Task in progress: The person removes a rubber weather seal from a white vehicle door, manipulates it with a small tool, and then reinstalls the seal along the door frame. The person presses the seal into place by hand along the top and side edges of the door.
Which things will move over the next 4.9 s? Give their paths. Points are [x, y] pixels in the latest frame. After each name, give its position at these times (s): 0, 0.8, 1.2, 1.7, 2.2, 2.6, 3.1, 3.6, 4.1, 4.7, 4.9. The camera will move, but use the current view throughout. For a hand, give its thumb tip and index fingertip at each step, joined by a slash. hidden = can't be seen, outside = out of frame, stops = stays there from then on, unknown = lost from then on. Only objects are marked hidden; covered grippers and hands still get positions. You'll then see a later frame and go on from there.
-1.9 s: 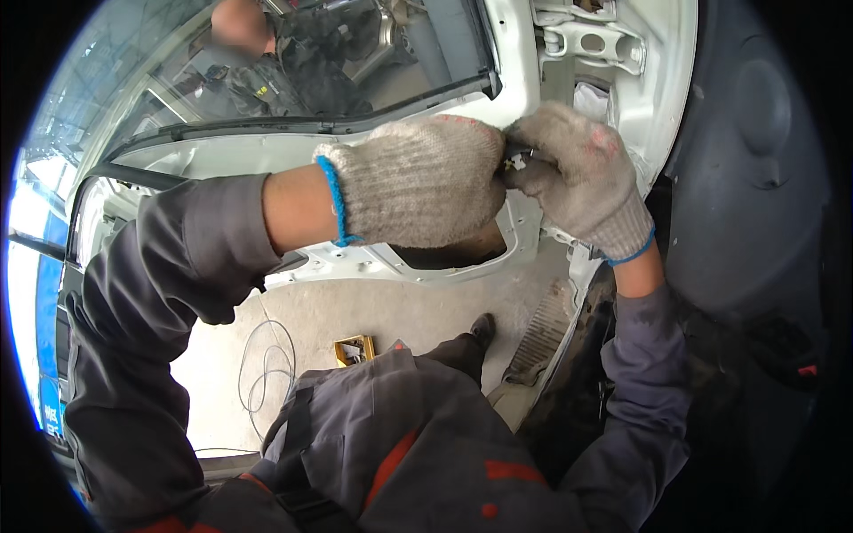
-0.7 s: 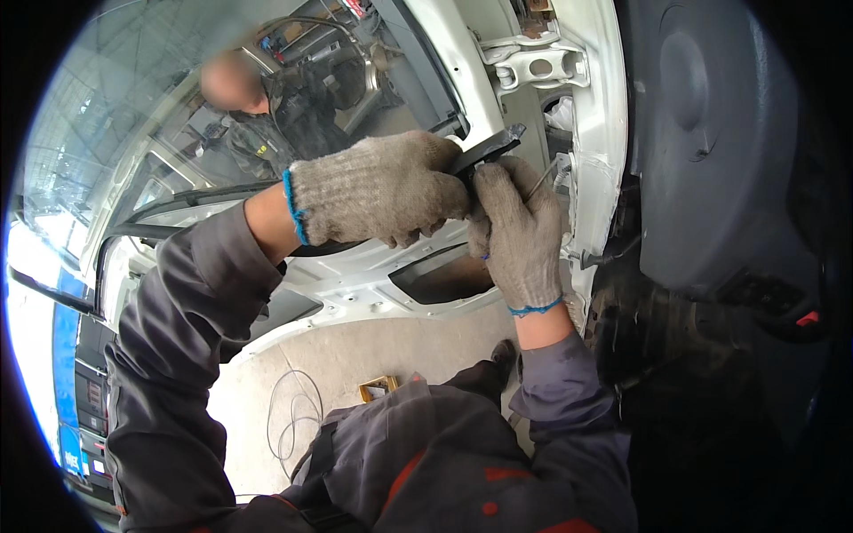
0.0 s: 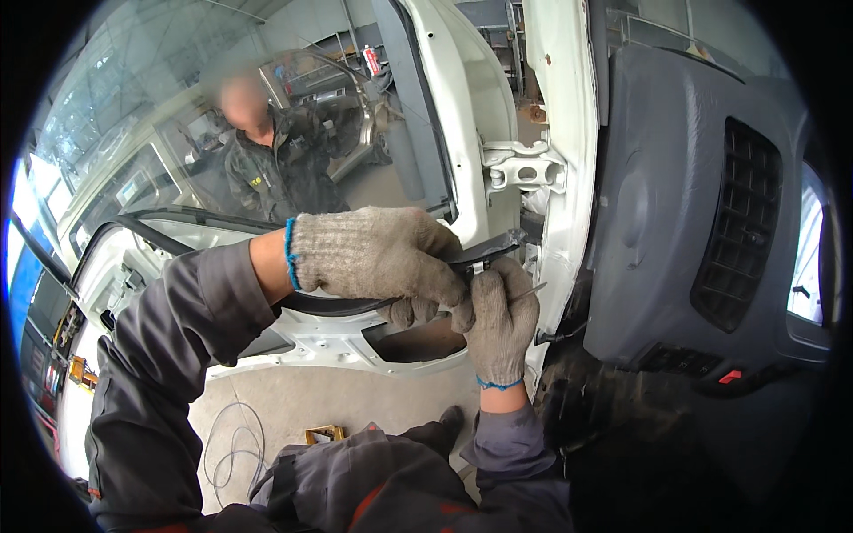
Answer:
black rubber window seal strip: [349, 308] [348, 308] [347, 287] [337, 287] [335, 295] [337, 309] [343, 307] [472, 250] [475, 238] [471, 249] [467, 255]
small thin screwdriver: [532, 290] [559, 278] [567, 260] [568, 257] [564, 267] [565, 276] [545, 276] [528, 267] hidden hidden hidden
small metal retaining clip: [478, 268] hidden hidden [512, 233] [495, 247] [486, 260] [485, 264] [477, 261] [471, 258] hidden hidden
left hand: [455, 298]/[444, 296] [467, 291]/[473, 292] [470, 284]/[462, 282] [457, 276]/[435, 286] [446, 259]/[442, 265] [459, 288]/[448, 281] [456, 287]/[440, 282] [448, 274]/[435, 275] [450, 263]/[433, 271] [447, 273]/[432, 282] [438, 275]/[431, 277]
right hand: [478, 271]/[471, 274] [501, 258]/[487, 272] [516, 240]/[501, 252] [499, 270]/[508, 229] [513, 247]/[492, 259] [511, 263]/[494, 266] [492, 262]/[474, 279] [477, 253]/[464, 272] [469, 259]/[460, 267] [463, 253]/[453, 274] [455, 264]/[452, 287]

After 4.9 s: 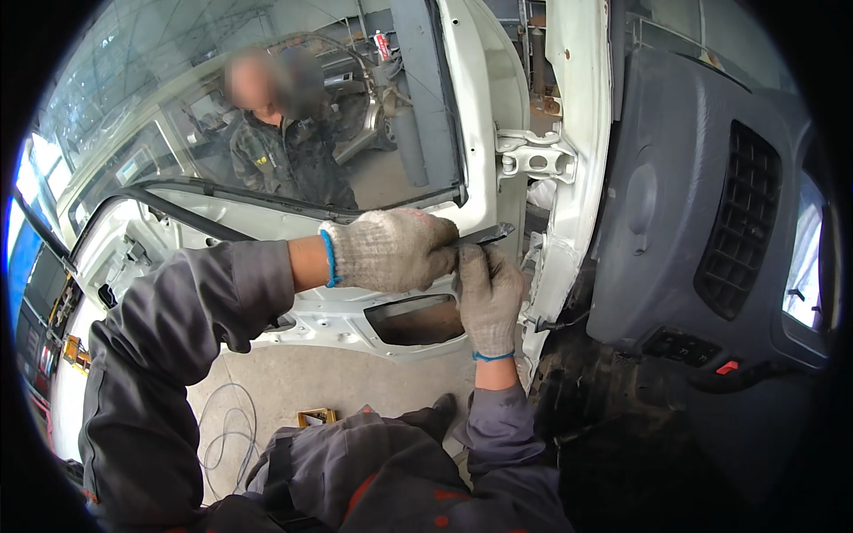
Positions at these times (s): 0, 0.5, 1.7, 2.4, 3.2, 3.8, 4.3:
black rubber window seal strip: [477, 237] [254, 246] [186, 399] [236, 399] [246, 417] [255, 425] [267, 433]
small metal retaining clip: hidden hidden hidden [294, 432] [290, 432] [292, 446] [299, 453]
left hand: [448, 255]/[441, 257] [434, 287]/[432, 277] [357, 354]/[361, 332] [257, 434]/[267, 411] [272, 444]/[279, 421] [280, 455]/[288, 434] [291, 463]/[298, 440]
right hand: [465, 246]/[460, 269] [474, 276]/[474, 279] [452, 307]/[452, 293] [300, 444]/[284, 428] [308, 452]/[305, 437] [306, 459]/[303, 439] [308, 463]/[306, 438]

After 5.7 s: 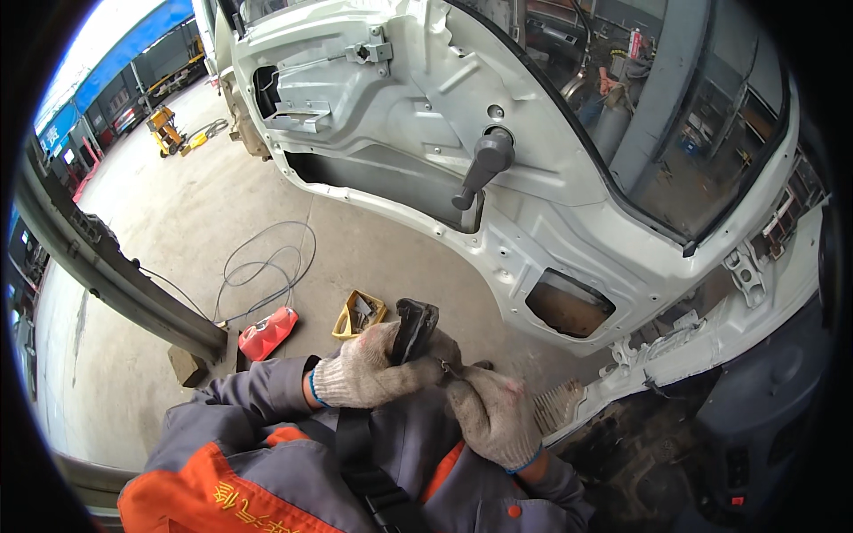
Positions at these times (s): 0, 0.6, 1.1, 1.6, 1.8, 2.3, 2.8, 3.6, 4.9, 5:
black rubber window seal strip: [413, 332] [416, 339] [420, 344] [415, 344] [417, 346] [420, 359] [425, 361] [432, 375] stops
small thin screwdriver: [454, 373] [455, 379] [452, 380] [454, 381] [452, 382] [450, 394] [456, 399] [458, 399] hidden hidden
left hand: [435, 372]/[443, 361] [432, 377]/[444, 366] [433, 386]/[449, 365] [435, 384]/[445, 369] [437, 385]/[450, 370] [434, 397]/[444, 380] [437, 403]/[453, 379] [435, 407]/[443, 383] [434, 413]/[438, 397] [433, 412]/[435, 397]
right hand: [450, 387]/[452, 380] [451, 390]/[454, 387] [448, 391]/[454, 393] [450, 391]/[456, 403] [448, 393]/[456, 412] [432, 404]/[450, 408] [449, 411]/[460, 398] [466, 419]/[464, 393] [487, 412]/[481, 385] [489, 404]/[482, 379]

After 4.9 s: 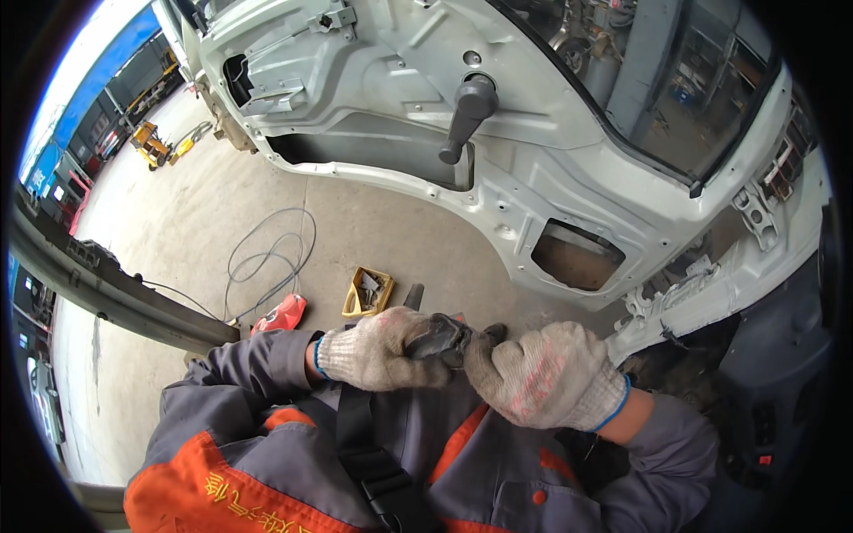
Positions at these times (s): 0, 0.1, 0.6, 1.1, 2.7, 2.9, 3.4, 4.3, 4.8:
black rubber window seal strip: [436, 338] [434, 336] [430, 318] [420, 316] [411, 325] [411, 326] [399, 314] [411, 317] [418, 327]
left hand: [444, 383]/[445, 366] [442, 382]/[442, 366] [439, 367]/[447, 352] [441, 354]/[455, 335] [437, 365]/[446, 342] [437, 364]/[445, 342] [434, 354]/[443, 331] [434, 355]/[446, 330] [435, 366]/[451, 339]
right hand: [499, 376]/[489, 347] [500, 368]/[489, 341] [499, 354]/[485, 329] [504, 349]/[495, 318] [464, 358]/[468, 328] [455, 362]/[462, 341] [475, 357]/[470, 318] [470, 353]/[469, 320] [479, 361]/[472, 325]

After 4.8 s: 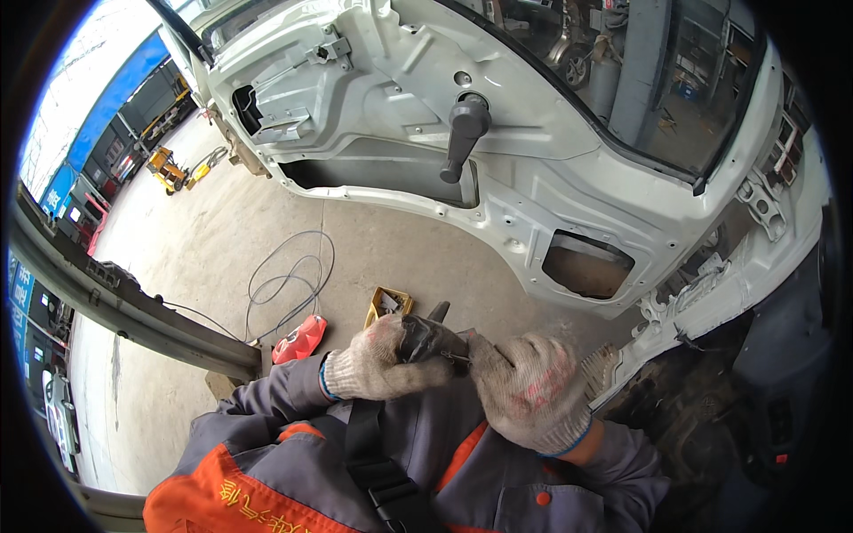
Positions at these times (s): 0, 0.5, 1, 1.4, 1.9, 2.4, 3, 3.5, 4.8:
black rubber window seal strip: [426, 341] [424, 344] [421, 348] [420, 345] [422, 341] [424, 340] [428, 345] [432, 340] [418, 301]
small thin screwdriver: [461, 358] [459, 360] [459, 370] [457, 364] [462, 365] [461, 363] [464, 367] [463, 365] [481, 323]
left hand: [443, 378]/[459, 352] [440, 380]/[454, 359] [436, 385]/[451, 359] [440, 379]/[451, 362] [441, 374]/[448, 363] [444, 377]/[453, 361] [443, 382]/[452, 361] [443, 379]/[447, 367] [446, 343]/[469, 321]
right hand: [486, 374]/[477, 338] [479, 380]/[475, 347] [479, 386]/[467, 363] [471, 380]/[470, 383] [477, 384]/[466, 379] [474, 383]/[470, 382] [480, 387]/[472, 365] [501, 376]/[465, 339] [510, 350]/[497, 318]

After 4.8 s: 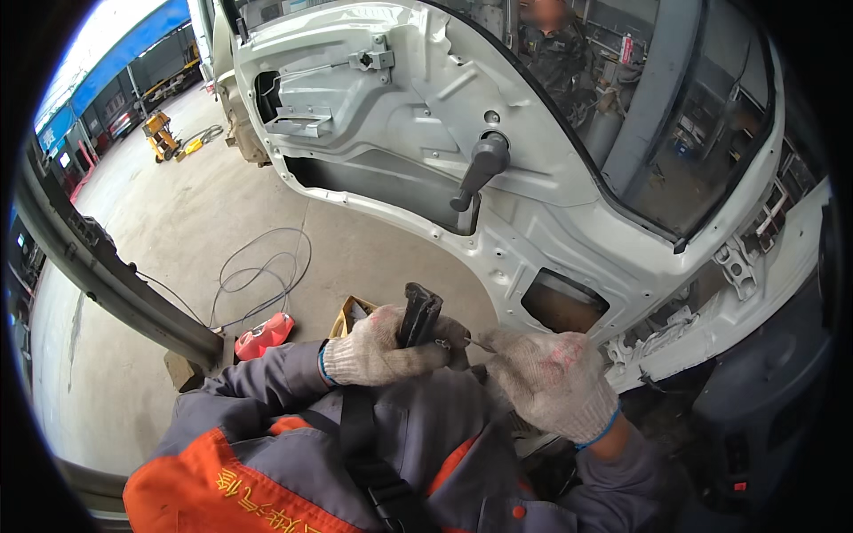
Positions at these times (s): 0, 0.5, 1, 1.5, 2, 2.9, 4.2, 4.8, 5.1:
black rubber window seal strip: [418, 316] [407, 316] [396, 303] [391, 297] [398, 305] [384, 283] [401, 297] [406, 310] [424, 335]
small thin screwdriver: [476, 342] [458, 353] [450, 348] [445, 346] [446, 348] [449, 331] [450, 324] [450, 343] [452, 367]
small metal retaining clip: [443, 344] [438, 350] [439, 342] [437, 343] [430, 337] [429, 317] [437, 316] [439, 335] [436, 363]
left hand: [441, 358]/[463, 340] [443, 362]/[459, 342] [434, 348]/[451, 330] [425, 336]/[441, 328] [436, 360]/[440, 332] [419, 325]/[440, 307] [440, 333]/[447, 314] [441, 354]/[453, 341] [437, 387]/[452, 369]
right hand: [498, 369]/[491, 339] [478, 373]/[479, 350] [473, 371]/[478, 350] [469, 367]/[466, 332] [459, 370]/[464, 352] [458, 355]/[470, 323] [458, 337]/[476, 313] [461, 359]/[467, 331] [464, 381]/[470, 371]

